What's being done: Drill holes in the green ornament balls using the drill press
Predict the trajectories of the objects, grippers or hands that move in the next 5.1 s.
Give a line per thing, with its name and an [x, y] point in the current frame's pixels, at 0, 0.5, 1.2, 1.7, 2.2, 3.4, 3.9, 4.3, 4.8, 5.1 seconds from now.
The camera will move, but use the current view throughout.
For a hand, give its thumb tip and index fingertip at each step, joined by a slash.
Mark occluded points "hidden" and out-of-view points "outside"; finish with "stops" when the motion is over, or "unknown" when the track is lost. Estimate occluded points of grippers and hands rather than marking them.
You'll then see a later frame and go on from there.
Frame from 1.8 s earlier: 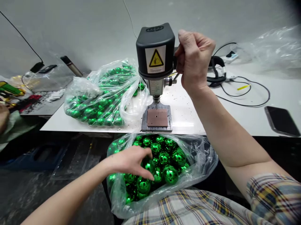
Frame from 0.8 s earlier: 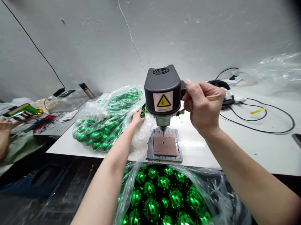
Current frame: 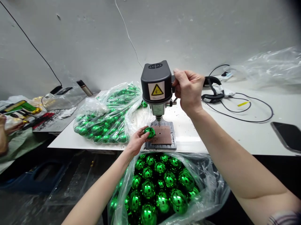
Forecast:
drill press feed lever: [179, 92] [180, 92] [177, 96] [177, 107] [178, 114] [176, 93] [173, 90] [173, 89] [176, 93] [177, 94]
shiny green ornament ball: [150, 133] [158, 129] [160, 130] [160, 131] [161, 130] hidden hidden hidden hidden hidden
shiny green ornament ball: hidden hidden hidden hidden hidden hidden hidden hidden [140, 122] [152, 130]
left hand: [150, 132]/[148, 126] [161, 133]/[157, 124] [165, 135]/[159, 126] [166, 135]/[160, 126] [165, 135]/[160, 126] [141, 116]/[143, 114] unknown
right hand: [174, 65]/[175, 87] [174, 63]/[175, 87] [176, 71]/[176, 92] [176, 97]/[177, 114] [173, 114]/[181, 127] [173, 68]/[175, 88] [172, 73]/[174, 89] [172, 73]/[172, 88] [172, 73]/[175, 89] [173, 72]/[176, 89]

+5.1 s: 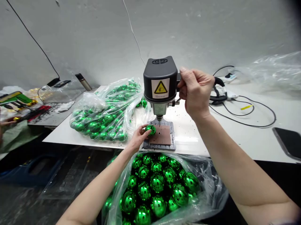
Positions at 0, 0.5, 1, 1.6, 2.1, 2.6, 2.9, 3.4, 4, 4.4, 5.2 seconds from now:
drill press feed lever: [182, 94] [183, 89] [183, 91] [182, 113] [183, 91] [183, 91] [182, 91] [181, 90] [182, 89] stops
shiny green ornament ball: [151, 130] [157, 129] [160, 130] [160, 130] [156, 130] [144, 215] [139, 207] stops
shiny green ornament ball: hidden hidden hidden hidden hidden hidden hidden hidden hidden [140, 120] [152, 128]
left hand: [152, 130]/[149, 126] [161, 131]/[156, 124] [164, 134]/[159, 125] [164, 134]/[159, 125] [161, 134]/[155, 127] outside/[147, 207] [144, 130]/[147, 131] [137, 114]/[136, 111] [135, 114]/[137, 112] [138, 118]/[141, 114] [155, 130]/[151, 121]
right hand: [180, 68]/[181, 88] [177, 54]/[181, 80] [178, 63]/[181, 84] [179, 111]/[185, 127] [182, 65]/[180, 81] [183, 65]/[182, 79] [181, 66]/[181, 81] [180, 67]/[179, 82] [178, 64]/[179, 83] [178, 61]/[179, 82] [185, 53]/[180, 82]

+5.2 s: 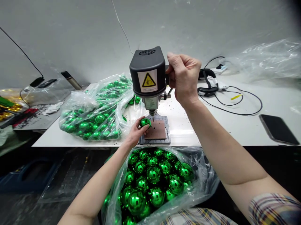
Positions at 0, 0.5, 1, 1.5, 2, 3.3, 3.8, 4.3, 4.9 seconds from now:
drill press feed lever: [173, 81] [173, 82] [172, 83] [171, 86] [172, 104] [174, 84] stops
shiny green ornament ball: [145, 124] [152, 124] [154, 125] [154, 125] [154, 125] [167, 197] [167, 199] stops
left hand: [149, 126]/[145, 117] [156, 128]/[151, 119] [157, 129]/[152, 121] [159, 130]/[153, 121] [159, 129]/[153, 120] [177, 220]/[174, 188] [133, 118]/[135, 115] [134, 122]/[132, 118] [138, 119]/[139, 120]
right hand: [170, 42]/[169, 74] [170, 42]/[169, 74] [170, 42]/[170, 74] [169, 59]/[170, 83] [170, 101]/[176, 118] [171, 51]/[172, 71] [170, 50]/[169, 75] stops

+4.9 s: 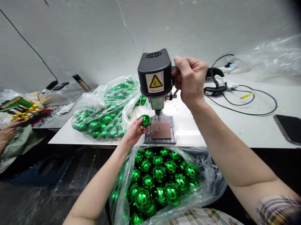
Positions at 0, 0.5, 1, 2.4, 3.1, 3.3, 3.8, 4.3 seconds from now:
shiny green ornament ball: [146, 121] [156, 124] [160, 125] [169, 148] hidden hidden hidden hidden
left hand: [145, 118]/[146, 120] [157, 122]/[154, 118] [164, 128]/[158, 121] [175, 153]/[169, 142] [153, 129]/[155, 126] [133, 117]/[137, 116] [132, 113]/[131, 111] [147, 117]/[148, 115]
right hand: [175, 51]/[175, 76] [178, 46]/[176, 77] [178, 53]/[176, 79] [177, 52]/[179, 70] [174, 46]/[177, 74] stops

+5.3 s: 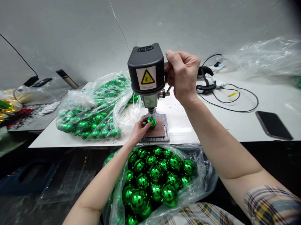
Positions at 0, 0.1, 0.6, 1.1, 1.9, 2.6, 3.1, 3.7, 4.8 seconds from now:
drill press feed lever: [172, 80] [171, 80] [172, 80] [171, 80] [171, 93] [171, 93] [170, 90] [170, 89] [171, 82]
left hand: [153, 122]/[150, 118] [153, 123]/[150, 118] [157, 125]/[154, 118] [154, 124]/[150, 118] [158, 126]/[153, 118] [158, 126]/[154, 117] [158, 127]/[153, 119] [158, 126]/[154, 118] [150, 123]/[145, 118]
right hand: [175, 34]/[169, 72] [176, 33]/[169, 72] [172, 35]/[169, 72] [172, 35]/[170, 72] [167, 77]/[171, 98] [166, 77]/[171, 98] [166, 69]/[170, 92] [166, 68]/[171, 90] [169, 45]/[169, 76]

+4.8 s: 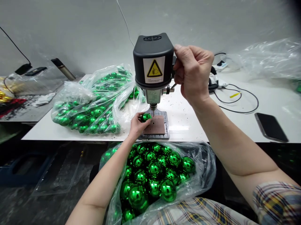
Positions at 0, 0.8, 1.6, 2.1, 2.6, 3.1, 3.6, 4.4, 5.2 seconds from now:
drill press feed lever: [179, 76] [179, 75] [178, 76] [178, 83] [179, 88] [177, 97] [177, 101] [179, 81] [178, 78]
shiny green ornament ball: [146, 117] [146, 118] [153, 120] [154, 121] [154, 120] [154, 120] [153, 120] [160, 161] hidden
left hand: [151, 120]/[145, 114] [145, 116]/[145, 112] [157, 125]/[153, 114] [158, 126]/[154, 115] [157, 124]/[152, 116] [157, 124]/[151, 117] [158, 124]/[151, 118] [163, 170]/[162, 156] [135, 167]/[130, 163]
right hand: [182, 32]/[176, 69] [186, 31]/[178, 66] [183, 27]/[178, 67] [176, 57]/[177, 83] [175, 68]/[178, 93] [174, 91]/[181, 111] [169, 104]/[181, 117] [184, 37]/[180, 71] [178, 50]/[176, 73]

